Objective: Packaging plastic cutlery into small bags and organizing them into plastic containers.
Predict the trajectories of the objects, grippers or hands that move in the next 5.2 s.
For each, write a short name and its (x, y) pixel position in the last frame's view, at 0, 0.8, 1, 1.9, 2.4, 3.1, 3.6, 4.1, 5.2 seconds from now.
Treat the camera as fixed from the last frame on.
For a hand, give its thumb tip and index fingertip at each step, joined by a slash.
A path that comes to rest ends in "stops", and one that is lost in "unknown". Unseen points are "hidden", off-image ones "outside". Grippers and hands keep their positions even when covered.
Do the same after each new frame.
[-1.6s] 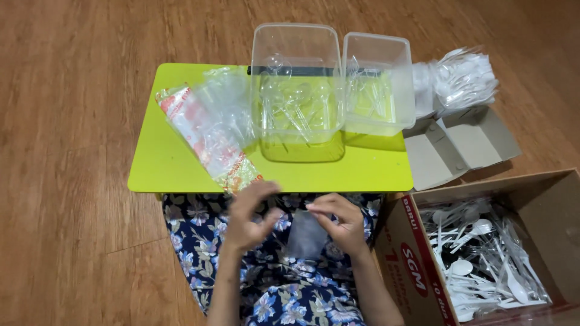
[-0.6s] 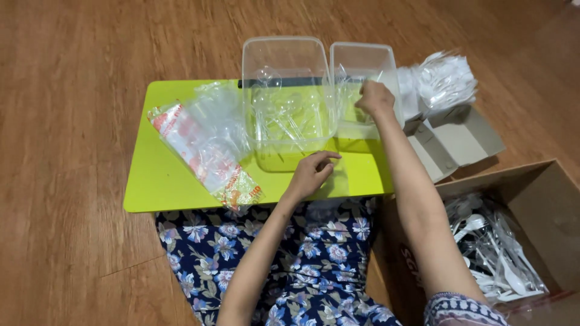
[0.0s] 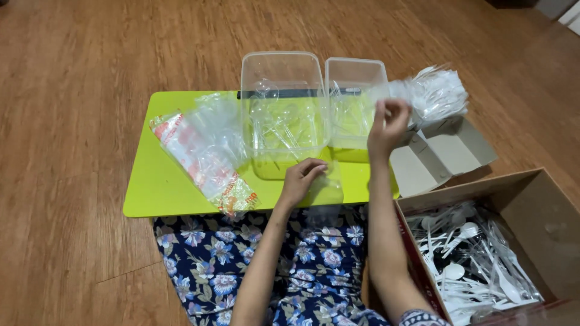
clear plastic fork: (385, 98) (371, 155) (370, 157) (333, 169) (325, 177) hidden hidden hidden hidden
clear plastic spoon: hidden hidden hidden hidden hidden hidden (279, 131) (293, 119) (349, 170)
left hand: (325, 167)/(328, 163) (332, 183)/(336, 178) (331, 183)/(335, 177) (330, 180)/(328, 166) (330, 180)/(326, 164) (330, 182)/(326, 166) (329, 181)/(325, 168) (328, 181)/(327, 170) (327, 181)/(329, 172)
right hand: (377, 102)/(385, 102) (358, 160)/(361, 157) (356, 159)/(360, 157) (335, 166)/(338, 155) (339, 165)/(337, 170) (315, 138)/(316, 129) (286, 150)/(276, 132) (294, 123)/(296, 116) (353, 170)/(360, 152)

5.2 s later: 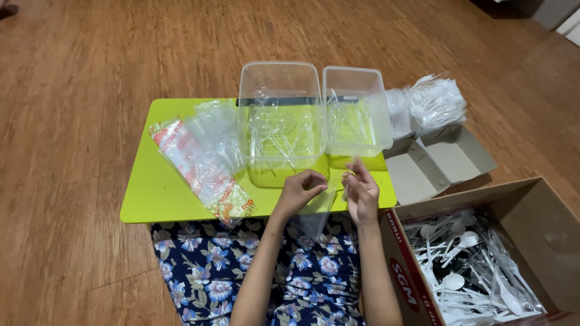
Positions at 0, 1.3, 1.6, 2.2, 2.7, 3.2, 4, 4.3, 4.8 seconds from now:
small clear plastic bag: (316, 212) (313, 225) (313, 225) (310, 221) (310, 221) (307, 229) (267, 213) (185, 131) hidden
clear plastic spoon: (346, 177) (344, 180) (339, 182) (326, 188) (316, 202) hidden hidden hidden hidden
left hand: (324, 188)/(326, 178) (327, 195)/(329, 187) (327, 195)/(326, 173) (324, 187)/(319, 164) (325, 189)/(324, 171) (324, 188)/(325, 173) (273, 197)/(264, 151) (163, 90)/(156, 80) (206, 168)/(204, 157)
right hand: (351, 177)/(358, 159) (351, 171)/(381, 157) (351, 172)/(364, 157) (333, 181)/(334, 167) (327, 183)/(325, 173) (328, 184)/(327, 185) (317, 184)/(318, 178) (313, 187)/(315, 180) (309, 189)/(310, 183)

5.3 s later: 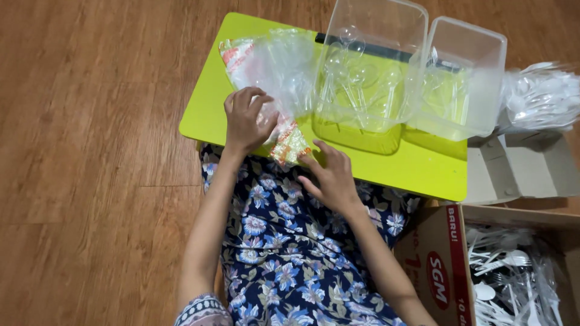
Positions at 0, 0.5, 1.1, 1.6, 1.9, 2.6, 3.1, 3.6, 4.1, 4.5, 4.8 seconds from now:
small clear plastic bag: hidden hidden hidden hidden hidden hidden (297, 164) (321, 158) (369, 182) (376, 180) (388, 179)
red-printed pack of plastic bags: (264, 102) (261, 102) (259, 104) (260, 102) (260, 101) (261, 104) (264, 104) (272, 97) (275, 95) (281, 95) (283, 98)
left hand: (277, 113)/(271, 101) (285, 108)/(255, 76) (285, 107)/(255, 76) (284, 107)/(255, 77) (284, 107)/(256, 77) (286, 107)/(255, 76) (289, 105)/(261, 74) (299, 97)/(271, 66) (300, 97)/(272, 62) (317, 112)/(312, 90) (396, 174)/(404, 132)
right hand: (299, 177)/(300, 156) (273, 170)/(277, 138) (275, 164)/(276, 134) (278, 163)/(279, 140) (277, 166)/(277, 140) (284, 162)/(286, 164) (293, 168)/(298, 173) (345, 178)/(353, 184) (395, 144)/(392, 135) (395, 149)/(394, 144) (392, 155)/(389, 157)

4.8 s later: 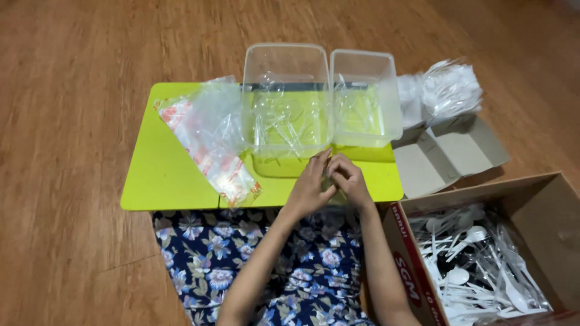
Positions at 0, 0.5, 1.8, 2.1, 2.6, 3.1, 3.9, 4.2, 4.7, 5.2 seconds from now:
small clear plastic bag: (332, 195) (319, 193) (320, 198) stops
clear plastic fork: hidden hidden hidden (367, 97) (374, 80) (422, 77) (370, 158) (365, 159) (342, 169) (326, 184)
left hand: (337, 188)/(332, 150) (324, 183)/(327, 158) (327, 179)/(334, 167) (327, 180)/(332, 164) (330, 181)/(332, 177) (330, 181)/(328, 178) (334, 185)/(333, 177) (334, 186)/(331, 178) (331, 185)/(330, 159) (330, 181)/(330, 155)
right hand: (329, 172)/(327, 174) (363, 110)/(363, 107) (344, 112)/(357, 119) (348, 104)/(364, 98) (360, 95)/(369, 80) (412, 94)/(425, 84) (367, 158)/(359, 158) (365, 158)/(353, 164) (347, 165)/(341, 153) (336, 167)/(334, 159)

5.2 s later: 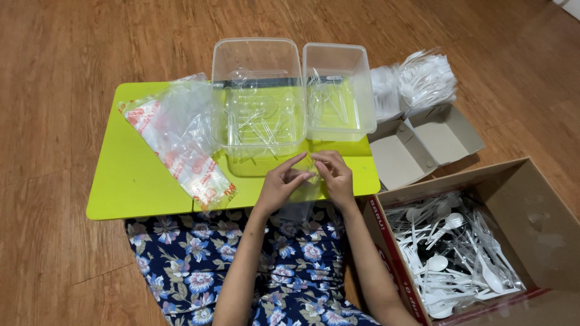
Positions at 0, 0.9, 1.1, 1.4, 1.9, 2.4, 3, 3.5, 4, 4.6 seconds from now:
small clear plastic bag: (298, 199) (298, 206) (298, 210) (295, 210) (293, 211) (294, 213) (301, 220) (294, 222) stops
clear plastic spoon: hidden hidden hidden (254, 119) (276, 108) (309, 146) (340, 158) (320, 169) (314, 171) (324, 167)
left hand: (310, 178)/(308, 152) (302, 177)/(302, 164) (305, 175)/(303, 166) (304, 173)/(302, 168) (304, 175)/(305, 167) (306, 176)/(307, 171) (310, 180)/(312, 176) (310, 180)/(309, 168) (310, 180)/(307, 168) (314, 186)/(313, 165)
right hand: (315, 164)/(313, 155) (235, 140)/(232, 122) (249, 140)/(244, 122) (254, 137)/(259, 134) (276, 127)/(272, 109) (309, 152)/(300, 152) (334, 160)/(328, 158) (320, 166)/(317, 160) (308, 172)/(308, 166) (328, 157)/(359, 138)

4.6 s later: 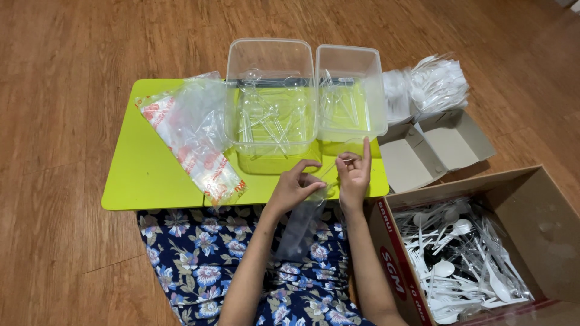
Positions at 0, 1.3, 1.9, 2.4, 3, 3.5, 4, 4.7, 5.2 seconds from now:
small clear plastic bag: (300, 225) (260, 204) (202, 177) (147, 152) stops
left hand: (323, 186)/(322, 166) (262, 182)/(264, 155) unknown
right hand: (338, 159)/(369, 141) (324, 172)/(317, 163) (267, 170)/(264, 164) (251, 187)/(247, 176) (225, 204)/(225, 196) (227, 207)/(224, 197) (227, 201)/(229, 197) (224, 209)/(226, 188) (222, 206)/(224, 188)

